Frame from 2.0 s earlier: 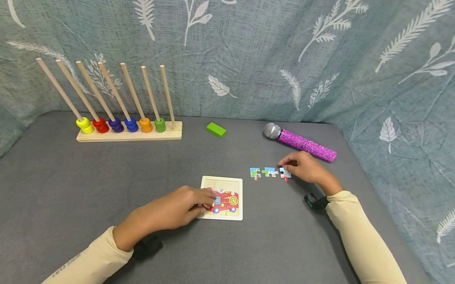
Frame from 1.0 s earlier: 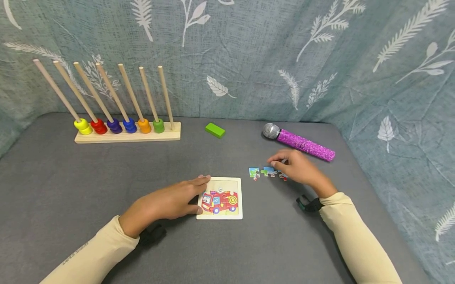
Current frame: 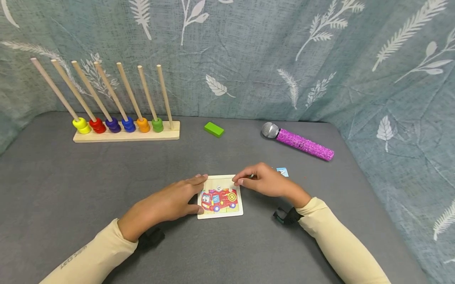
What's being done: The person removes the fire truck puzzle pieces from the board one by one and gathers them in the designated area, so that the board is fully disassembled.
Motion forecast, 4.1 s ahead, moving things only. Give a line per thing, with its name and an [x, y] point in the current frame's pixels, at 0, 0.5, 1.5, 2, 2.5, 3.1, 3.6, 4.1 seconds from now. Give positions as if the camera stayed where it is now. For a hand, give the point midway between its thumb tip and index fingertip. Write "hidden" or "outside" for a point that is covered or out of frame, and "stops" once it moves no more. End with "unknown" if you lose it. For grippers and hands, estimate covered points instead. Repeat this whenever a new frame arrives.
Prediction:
puzzle piece with truck windshield and eyes: [207, 197] [207, 197] [207, 197] [207, 197] [207, 196] [207, 197] [214, 191] [231, 184]
right hand: [227, 180] [216, 183] [206, 187] [204, 189] [203, 188] [202, 190] [207, 183] [222, 177]

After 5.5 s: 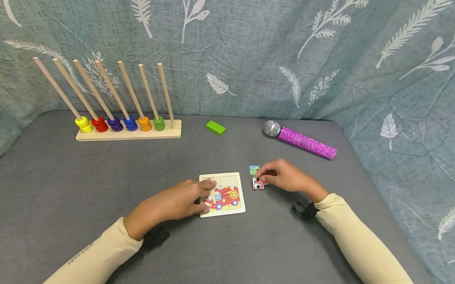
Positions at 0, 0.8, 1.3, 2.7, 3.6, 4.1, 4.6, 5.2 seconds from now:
right hand: [249, 177] [249, 180] [249, 177] [220, 185] [215, 184] stops

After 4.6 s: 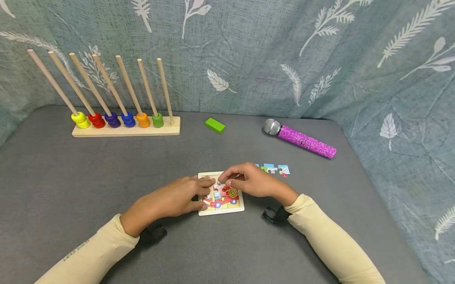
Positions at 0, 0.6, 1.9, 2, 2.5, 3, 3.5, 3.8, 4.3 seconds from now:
red puzzle piece with blue window: [220, 191] [221, 191] [222, 190] [225, 189] [243, 185] [255, 182] [262, 182] [264, 182] [272, 183]
right hand: [216, 181] [214, 181] [213, 183] [215, 181] [233, 177] [242, 174] [251, 173] [253, 173] [260, 174]

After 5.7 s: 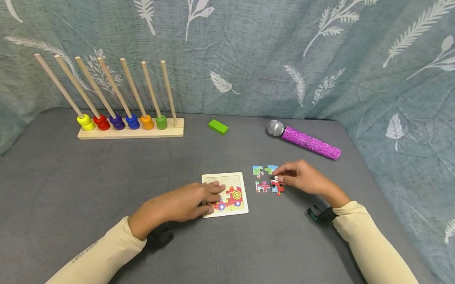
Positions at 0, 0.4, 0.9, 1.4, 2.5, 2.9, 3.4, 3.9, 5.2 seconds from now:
right hand: [266, 176] [267, 175] [260, 176] [246, 183] [230, 181] [227, 182] [224, 183] [223, 181] [229, 185]

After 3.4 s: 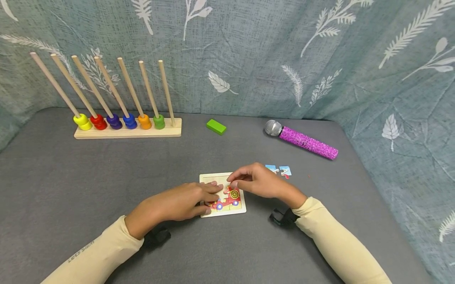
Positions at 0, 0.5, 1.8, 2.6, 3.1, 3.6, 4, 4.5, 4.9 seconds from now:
puzzle piece with yellow hose reel: [233, 193] [234, 193] [236, 190] [253, 185] [265, 183] [276, 182] [283, 182] [288, 183] [289, 184]
right hand: [221, 183] [221, 181] [226, 185] [242, 180] [253, 178] [264, 177] [272, 176] [276, 177] [277, 179]

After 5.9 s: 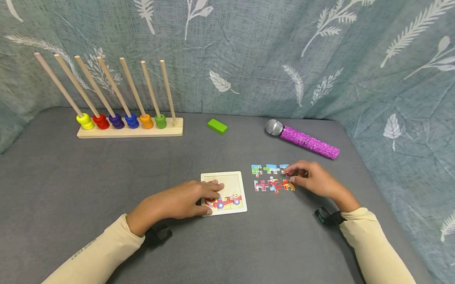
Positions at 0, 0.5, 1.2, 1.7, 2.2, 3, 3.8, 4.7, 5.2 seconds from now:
right hand: [277, 175] [265, 174] [243, 184] [228, 189] [213, 196] [208, 197] stops

